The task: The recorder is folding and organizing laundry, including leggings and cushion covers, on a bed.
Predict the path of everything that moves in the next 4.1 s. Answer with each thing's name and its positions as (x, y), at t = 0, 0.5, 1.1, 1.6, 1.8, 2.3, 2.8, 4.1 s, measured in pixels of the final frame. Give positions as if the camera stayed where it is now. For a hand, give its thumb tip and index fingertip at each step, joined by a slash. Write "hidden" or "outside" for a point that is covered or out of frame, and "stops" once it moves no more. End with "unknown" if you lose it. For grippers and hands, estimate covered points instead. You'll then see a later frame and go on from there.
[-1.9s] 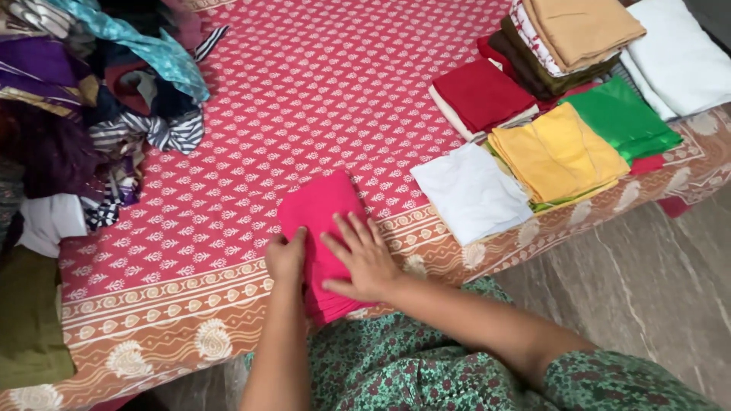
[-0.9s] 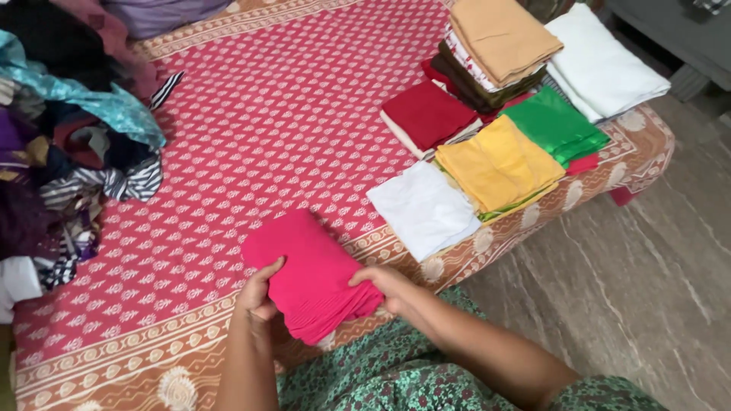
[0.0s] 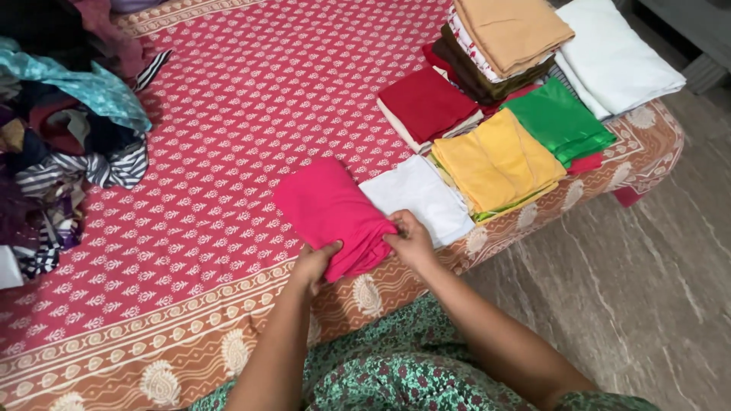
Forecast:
folded hot pink leggings: (335, 217) (327, 210) (336, 147) outside outside (366, 44) (364, 32) (377, 51)
left hand: (337, 240)/(329, 235) (336, 242)/(343, 238) (333, 207)/(338, 202) (344, 170)/(317, 160) (341, 167)/(314, 156) (340, 158)/(311, 143) (342, 159)/(314, 142) (43, 131)/outside
right hand: (385, 237)/(389, 222) (380, 240)/(373, 262) (358, 163)/(357, 159) outside outside (394, 72)/(398, 69) (370, 79)/(385, 65) (301, 197)/(309, 162)

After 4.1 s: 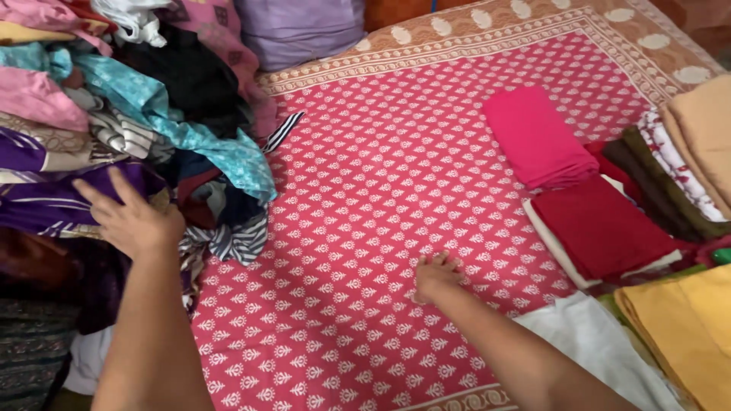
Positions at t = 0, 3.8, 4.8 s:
light pink garment: (34, 100) (34, 100) outside
purple cloth with gold and white border: (63, 200) (64, 208) outside
left hand: (171, 207)/(110, 170) outside (60, 272)/(69, 268)
right hand: (413, 300)/(424, 254) (340, 261)/(296, 239) outside/(7, 230)

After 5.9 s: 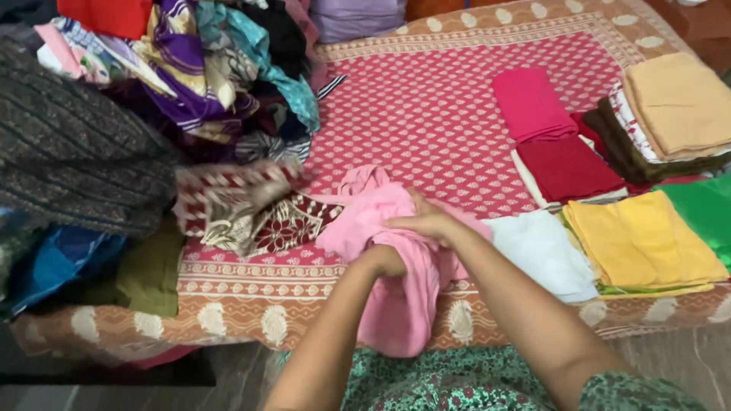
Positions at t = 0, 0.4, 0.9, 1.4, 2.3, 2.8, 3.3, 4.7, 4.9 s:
light pink garment: (400, 257) (395, 248) (393, 256) (223, 206) (235, 212) stops
maroon satin cushion cover: (251, 211) (268, 205) (266, 197) (272, 57) (433, 226) (429, 226) (416, 254) stops
left hand: (400, 255)/(404, 246) (261, 218)/(225, 212) (233, 157)/(215, 136) (332, 91)/(380, 38) (372, 290)/(372, 282) (352, 270)/(352, 260) (320, 256)/(315, 254) (344, 251)/(329, 233) (342, 228)/(341, 206)
right hand: (393, 228)/(412, 188) (412, 247)/(424, 211) (400, 252)/(424, 227) (349, 180)/(329, 193) (532, 254)/(515, 230) (541, 258)/(528, 245) (517, 232)/(513, 230) (370, 276)/(382, 260) (382, 247)/(387, 245)

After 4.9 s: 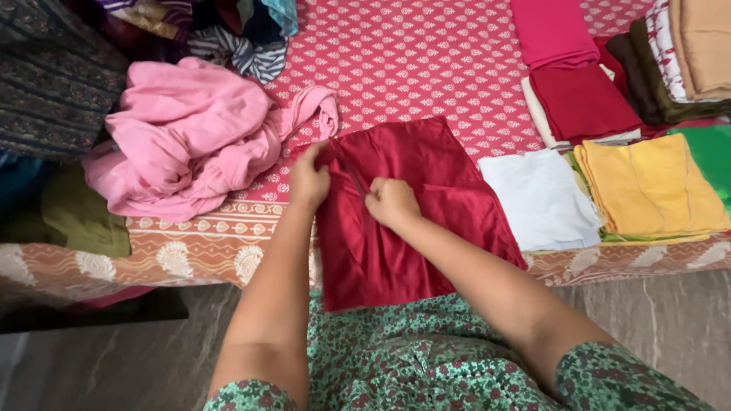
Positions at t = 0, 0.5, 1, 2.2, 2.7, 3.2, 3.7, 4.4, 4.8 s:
maroon satin cushion cover: (411, 211) (392, 189) (392, 191) (390, 186) (390, 196) (395, 207) (399, 197) (395, 162) (400, 168)
left hand: (325, 169)/(326, 142) (320, 186)/(313, 166) (350, 238)/(322, 186) (348, 217)/(320, 181) (324, 220)/(321, 181) (324, 120)/(322, 75) (329, 101)/(333, 96) (323, 211)/(321, 203) (324, 217)/(325, 214)
right hand: (369, 195)/(376, 193) (381, 188)/(384, 173) (394, 193)/(383, 168) (352, 208)/(354, 196) (377, 131)/(360, 104) (386, 129)/(363, 108) (421, 286)/(413, 247) (394, 209)/(380, 205) (352, 218)/(343, 208)

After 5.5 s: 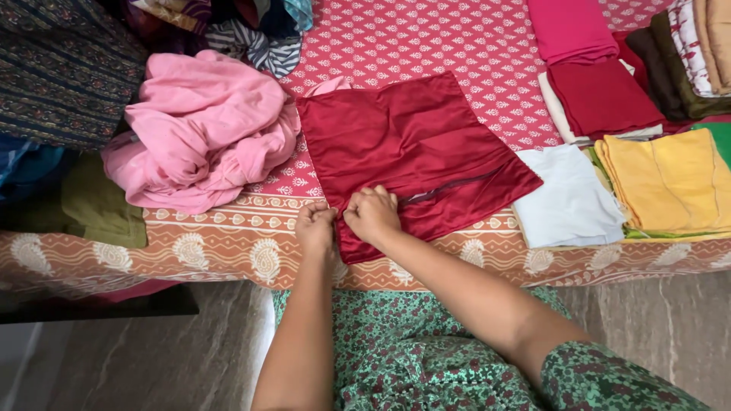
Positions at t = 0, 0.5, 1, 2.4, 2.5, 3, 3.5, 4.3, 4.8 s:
left hand: (335, 209)/(324, 205) (332, 209)/(322, 206) (361, 217)/(361, 196) (364, 213)/(366, 184) (362, 211)/(364, 186) (379, 209)/(380, 199) (381, 205)/(376, 203) (361, 207)/(362, 208) (348, 217)/(343, 214)
right hand: (349, 213)/(354, 212) (400, 203)/(406, 203) (398, 206)/(402, 207) (399, 202)/(404, 201) (398, 201)/(404, 200) (392, 205)/(395, 201) (394, 204)/(396, 199) (397, 206)/(400, 187) (366, 220)/(366, 206)

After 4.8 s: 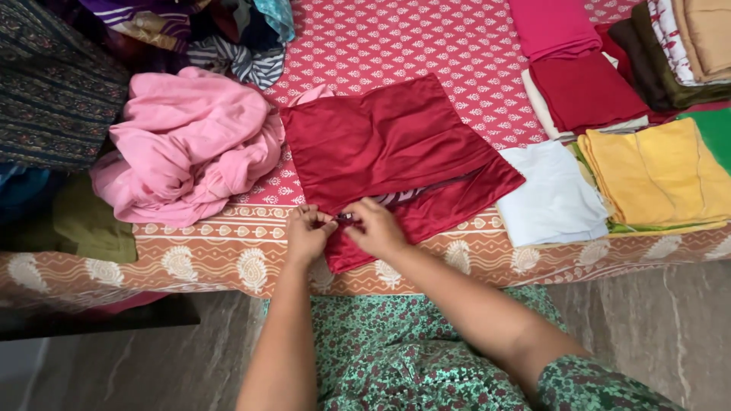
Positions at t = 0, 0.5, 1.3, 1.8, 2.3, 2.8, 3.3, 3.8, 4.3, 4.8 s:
left hand: (335, 224)/(330, 221) (331, 222)/(327, 212) (356, 214)/(349, 201) (392, 185)/(393, 182) (397, 199)/(403, 186) (396, 196)/(400, 177) (395, 198)/(401, 177) (392, 199)/(400, 178) (389, 207)/(392, 197) (379, 213)/(373, 211)
right hand: (351, 226)/(350, 212) (342, 216)/(349, 216) (419, 194)/(426, 195) (419, 198)/(426, 199) (435, 184)/(440, 187) (459, 167)/(466, 172) (484, 160)/(491, 163) (492, 159)/(497, 163) (409, 185)/(399, 174) (458, 171)/(475, 145)

